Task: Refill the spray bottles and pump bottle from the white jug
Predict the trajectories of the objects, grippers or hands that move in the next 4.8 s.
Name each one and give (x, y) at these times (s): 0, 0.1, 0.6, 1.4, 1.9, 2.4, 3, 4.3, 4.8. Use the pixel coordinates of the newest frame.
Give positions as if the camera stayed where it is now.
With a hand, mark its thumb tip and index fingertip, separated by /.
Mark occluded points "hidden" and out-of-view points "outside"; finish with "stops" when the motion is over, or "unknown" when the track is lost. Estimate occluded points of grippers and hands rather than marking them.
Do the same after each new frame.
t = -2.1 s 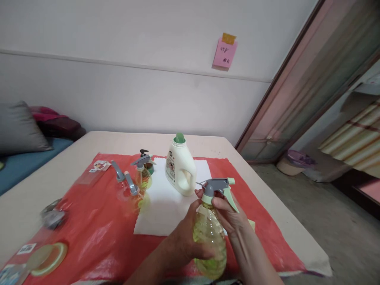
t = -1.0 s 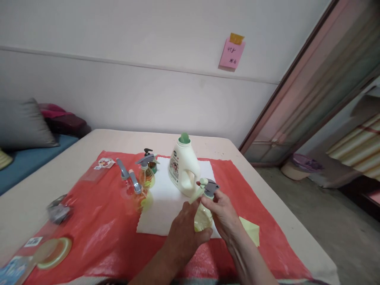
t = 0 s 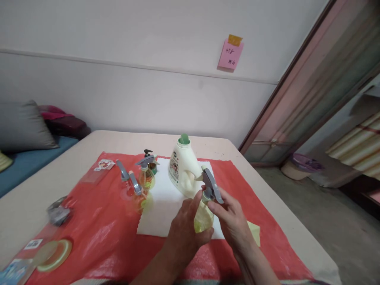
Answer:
yellow spray bottle with green trigger: (204, 215) (204, 215) (204, 214) (204, 212) (203, 211) (232, 194) (244, 193) (224, 166) (224, 166)
left hand: (204, 228)/(200, 191) (205, 229)/(202, 192) (207, 224)/(200, 191) (208, 229)/(193, 189) (212, 226)/(191, 189) (199, 214)/(188, 187) (198, 217)/(194, 194) (191, 215)/(195, 199) (159, 224)/(166, 215)
right hand: (207, 201)/(205, 191) (210, 203)/(205, 192) (202, 197)/(209, 197) (205, 198)/(203, 189) (205, 194)/(203, 193) (238, 183)/(238, 181) (251, 183)/(252, 183) (201, 193)/(203, 188) (130, 196)/(136, 188)

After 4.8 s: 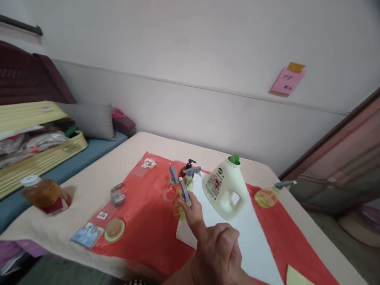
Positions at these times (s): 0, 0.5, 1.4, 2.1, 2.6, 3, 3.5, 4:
yellow spray bottle body: (180, 208) (213, 215) (251, 253) (239, 241) (251, 264) (213, 215) (206, 213) (204, 215)
grey spray head with peach trigger: (185, 192) (237, 200) (271, 219) (260, 210) (306, 212) (269, 207) (245, 205) (243, 201)
left hand: (228, 240)/(243, 234) (229, 243)/(239, 228) (271, 281)/(254, 226) (249, 257)/(237, 219) outside/(252, 245) (222, 232)/(212, 202) (211, 228)/(206, 201) (210, 229)/(200, 198)
right hand: (180, 199)/(182, 193) (232, 208)/(229, 202) (278, 240)/(261, 226) (260, 221)/(252, 215) (322, 231)/(295, 217) unknown

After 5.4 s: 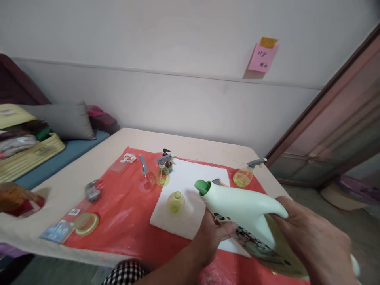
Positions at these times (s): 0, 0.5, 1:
white jug with green spout: (254, 222) (227, 219) (218, 220)
left hand: (238, 227)/(223, 198) (220, 219)/(210, 199) (214, 217)/(203, 201)
right hand: (273, 204)/(273, 212) (263, 213)/(264, 220) (258, 212)/(257, 218)

